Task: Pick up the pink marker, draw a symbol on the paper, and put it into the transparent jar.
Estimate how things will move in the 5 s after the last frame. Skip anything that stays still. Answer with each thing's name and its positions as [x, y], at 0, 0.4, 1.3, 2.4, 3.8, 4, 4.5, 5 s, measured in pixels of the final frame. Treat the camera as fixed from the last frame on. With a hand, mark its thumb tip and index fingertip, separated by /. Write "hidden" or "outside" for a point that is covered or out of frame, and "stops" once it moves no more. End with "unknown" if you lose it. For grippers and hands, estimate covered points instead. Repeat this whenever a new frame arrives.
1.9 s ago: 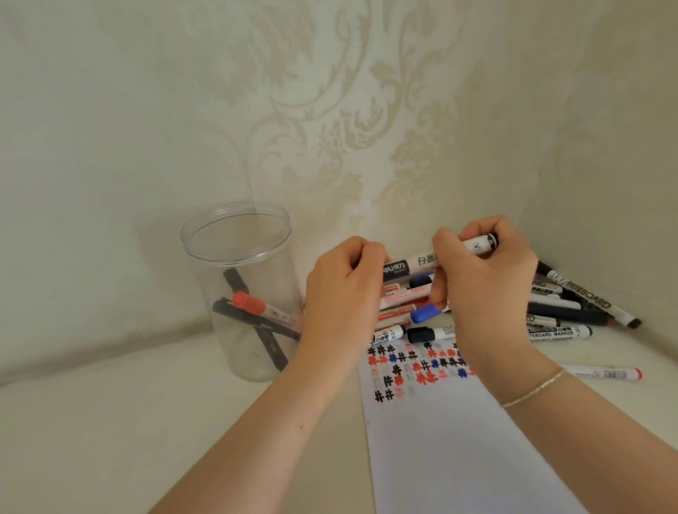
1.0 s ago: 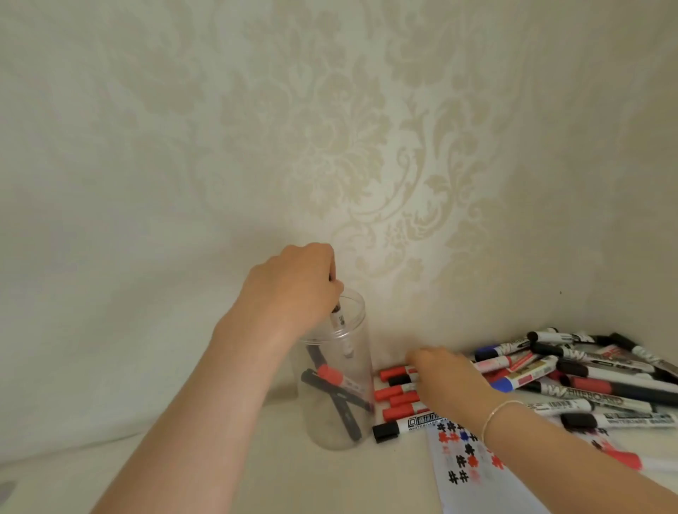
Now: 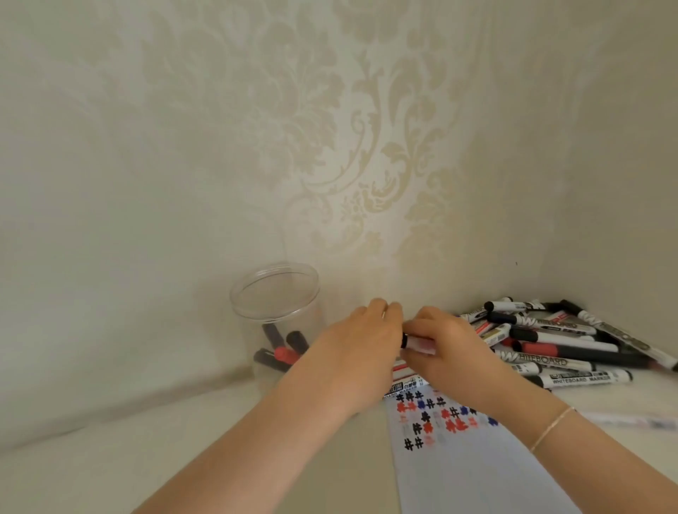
pink-labelled marker with black cap: [421, 344] [426, 310] [480, 327] [502, 378] [500, 376] [492, 375] [511, 388] [480, 392]
left hand: [383, 342]/[398, 311] [408, 336]/[395, 343] [461, 342]/[450, 380] [418, 410]/[409, 414] [422, 405]/[410, 412] [421, 399]/[409, 415] [431, 412]/[434, 401] [441, 419]/[450, 397]
right hand: [407, 347]/[391, 349] [431, 354]/[444, 349] [428, 325]/[443, 347] [458, 390]/[474, 403] [456, 386]/[476, 405] [458, 391]/[475, 409] [487, 353]/[477, 377] [453, 375]/[460, 389]

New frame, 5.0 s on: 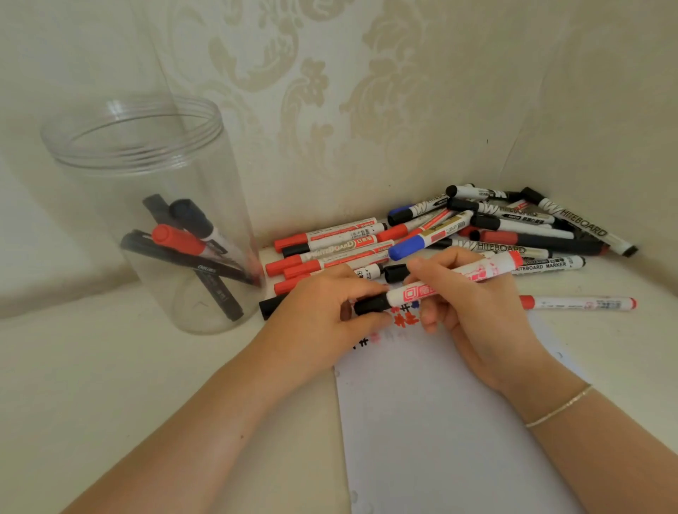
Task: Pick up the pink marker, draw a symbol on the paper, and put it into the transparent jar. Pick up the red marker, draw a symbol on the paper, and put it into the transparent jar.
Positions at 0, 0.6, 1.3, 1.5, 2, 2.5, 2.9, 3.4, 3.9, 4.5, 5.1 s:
pink-labelled marker with black cap: [443, 281] [420, 259] outside [101, 20] [214, 201] [217, 231] stops
red-capped whiteboard marker: [339, 260] [339, 260] [339, 260] [339, 260] [339, 260] [318, 242] [348, 180] [428, 167] [476, 187] [490, 235] [489, 267]
left hand: [390, 314]/[402, 289] [384, 230]/[372, 273] unknown
right hand: [410, 263]/[417, 280] [415, 219]/[397, 246] [254, 40]/[257, 100] [317, 207]/[302, 209] [309, 251]/[306, 247] [314, 246]/[300, 241] [335, 205]/[322, 180] [371, 167]/[387, 190] [387, 207]/[409, 227] [404, 241]/[408, 263] [422, 281]/[443, 292]

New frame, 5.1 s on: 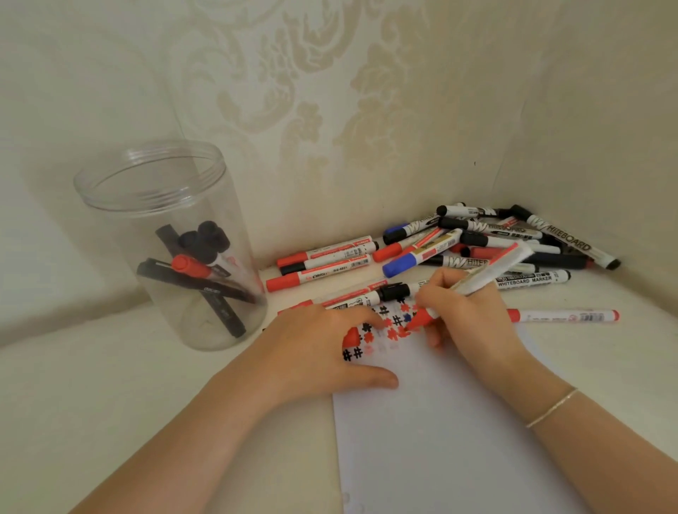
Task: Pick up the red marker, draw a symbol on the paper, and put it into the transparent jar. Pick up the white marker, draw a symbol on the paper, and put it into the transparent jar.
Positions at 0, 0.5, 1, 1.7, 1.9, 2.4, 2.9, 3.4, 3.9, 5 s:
red-capped whiteboard marker: [469, 284] [449, 282] [452, 284] [467, 284] [449, 287] [411, 305] [391, 299] [348, 181] outside [167, 204]
red-capped whiteboard marker: [320, 272] [320, 272] [320, 272] [320, 272] [320, 272] [320, 272] [320, 272] [320, 272] [320, 272] [343, 208]
left hand: [410, 377]/[399, 313] [406, 379]/[394, 316] [406, 379]/[392, 318] [402, 373]/[386, 317] [394, 355]/[371, 322] [395, 355]/[367, 327] [368, 278]/[375, 311] [318, 175]/[336, 242] outside [304, 131]/[339, 94]
right hand: [415, 296]/[433, 307] [414, 298]/[434, 315] [415, 299]/[429, 313] [405, 282]/[424, 299] [430, 259]/[409, 280] [375, 308]/[384, 312] [392, 269]/[417, 290] [366, 168]/[396, 188] [212, 87]/[216, 117] [324, 209]/[311, 199]

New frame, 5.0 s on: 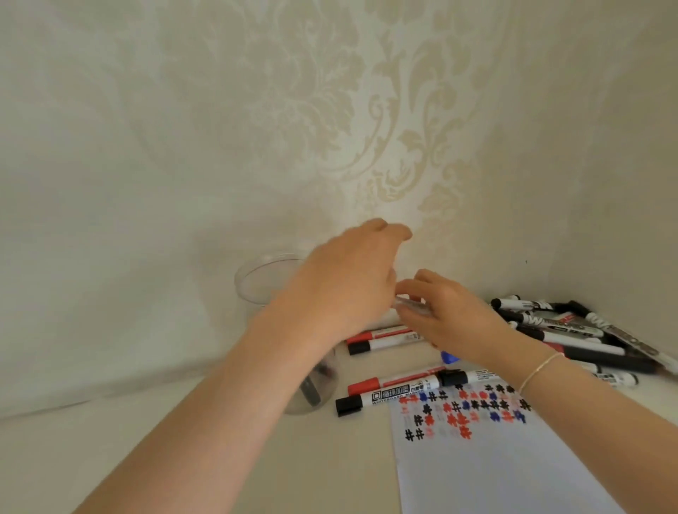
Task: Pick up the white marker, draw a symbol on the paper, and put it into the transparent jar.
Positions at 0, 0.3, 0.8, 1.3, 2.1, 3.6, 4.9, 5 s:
red-capped whiteboard marker: [293, 297] [301, 315] stops
red-capped whiteboard marker: [411, 305] [447, 345] [475, 343] [479, 343] [531, 376] [528, 376] [468, 392] [474, 385]
left hand: [388, 254]/[412, 227] [435, 346]/[424, 342] [444, 364]/[462, 365] [465, 361]/[474, 377] [475, 466]/[453, 395] [474, 470]/[449, 398] [454, 407]/[459, 359] [452, 396]/[453, 366]
right hand: [393, 302]/[382, 292] [437, 353]/[440, 343] [432, 337]/[447, 359] [430, 332]/[451, 352] [481, 379]/[495, 392] [484, 385]/[498, 397] [483, 354]/[452, 380] [480, 354]/[463, 361]

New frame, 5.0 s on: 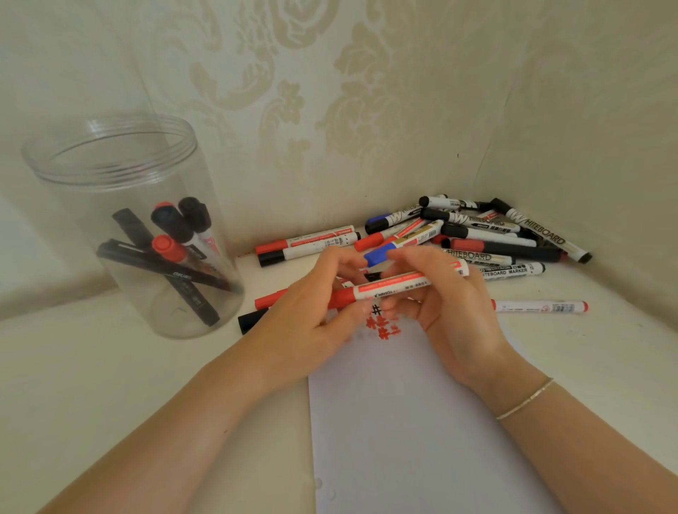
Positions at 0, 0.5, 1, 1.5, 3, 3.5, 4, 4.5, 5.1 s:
red-capped whiteboard marker: [397, 284] [382, 278] [256, 69] [88, 87] [184, 197] stops
plain white marker with black cap: [309, 249] [309, 249] [309, 249] [304, 244] [331, 201] [382, 200] [395, 233] [416, 234] [474, 264]
left hand: [373, 299]/[376, 266] [359, 271]/[357, 279] [227, 39]/outside [94, 8]/outside [304, 181]/[304, 191] [362, 230]/[366, 236] [383, 254]/[402, 251] [413, 271]/[401, 252] [364, 284]/[373, 290]
right hand: [405, 249]/[387, 261] [394, 242]/[399, 277] [309, 72]/[317, 122] [281, 235]/[269, 234] [319, 209]/[324, 191] [328, 197]/[351, 226] [361, 221]/[386, 247] [384, 217]/[415, 237] [415, 272]/[430, 279]

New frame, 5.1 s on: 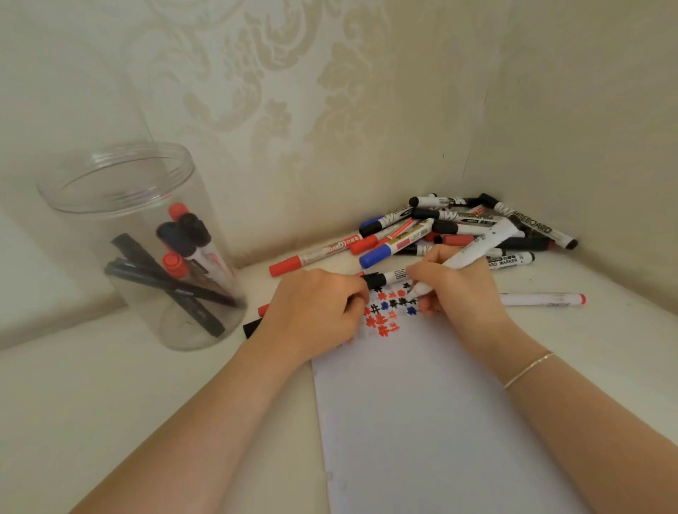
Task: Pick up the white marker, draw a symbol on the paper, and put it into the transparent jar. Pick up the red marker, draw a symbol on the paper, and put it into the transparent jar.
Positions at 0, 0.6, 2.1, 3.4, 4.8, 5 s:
plain white marker with black cap: [463, 258] [448, 262] [480, 259] [413, 270] [125, 151] [159, 190]
left hand: [359, 285]/[368, 290] [355, 288]/[365, 294] [356, 278]/[376, 259] [389, 263]/[388, 285] [69, 33]/[50, 57] [147, 154]/[133, 157]
right hand: [407, 270]/[422, 276] [408, 280]/[423, 288] [412, 249]/[432, 269] [413, 241]/[405, 261] [301, 249]/[285, 242] [303, 255]/[288, 256]

